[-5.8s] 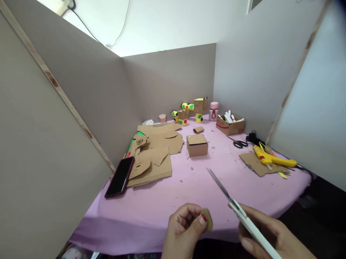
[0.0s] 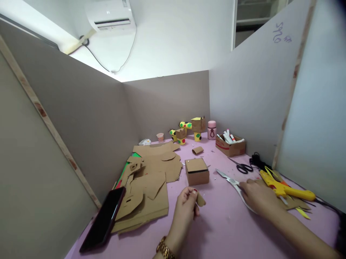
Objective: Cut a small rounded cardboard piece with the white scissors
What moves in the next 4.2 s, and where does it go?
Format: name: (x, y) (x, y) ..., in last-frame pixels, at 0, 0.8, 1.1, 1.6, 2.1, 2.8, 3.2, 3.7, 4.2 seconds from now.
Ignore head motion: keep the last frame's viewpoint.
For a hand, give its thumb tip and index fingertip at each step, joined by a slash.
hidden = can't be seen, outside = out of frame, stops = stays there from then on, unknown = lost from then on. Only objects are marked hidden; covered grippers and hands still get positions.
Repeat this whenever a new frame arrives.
white scissors: (236, 184) (228, 181) stops
small rounded cardboard piece: (200, 199) hidden hidden hidden (173, 180) stops
yellow spotted toy animal with plain cardboard head: (178, 136) (178, 136) (178, 136) (177, 136) (178, 136) (172, 139) (167, 143) (173, 144) (173, 147)
left hand: (196, 189)/(198, 197) (177, 172)/(178, 177) (178, 179)/(182, 178) unknown
right hand: (236, 191)/(237, 191) (207, 153)/(206, 155) (192, 137)/(193, 135) (180, 132)/(182, 129) (183, 127)/(185, 124) (181, 138)/(191, 128) (175, 144)/(182, 134) (170, 127)/(170, 128) (169, 127)/(167, 130)

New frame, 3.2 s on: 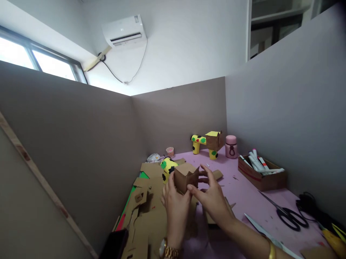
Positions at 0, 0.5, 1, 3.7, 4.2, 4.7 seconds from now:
yellow spotted toy animal with plain cardboard head: (181, 178) (189, 185) (190, 191) hidden hidden (188, 174)
cardboard box of markers: (262, 173) (262, 173) (262, 173) (254, 184) (253, 195) (253, 195)
right hand: (192, 183)/(200, 165) (187, 164)/(186, 164) (185, 166)/(182, 171) (260, 198)/(259, 202) (256, 170)/(256, 170) (245, 165)/(247, 166)

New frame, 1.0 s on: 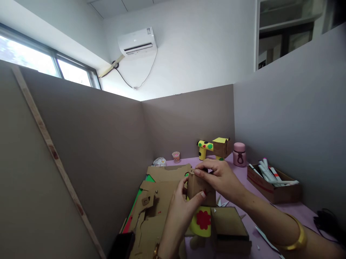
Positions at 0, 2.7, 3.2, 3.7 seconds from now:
yellow spotted toy animal with plain cardboard head: (200, 196) hidden hidden (197, 179)
cardboard box of markers: (273, 185) (265, 195) (264, 207) (264, 207)
right hand: (196, 171)/(193, 176) (273, 210)/(272, 214) (267, 180)/(268, 180) (256, 174)/(257, 175)

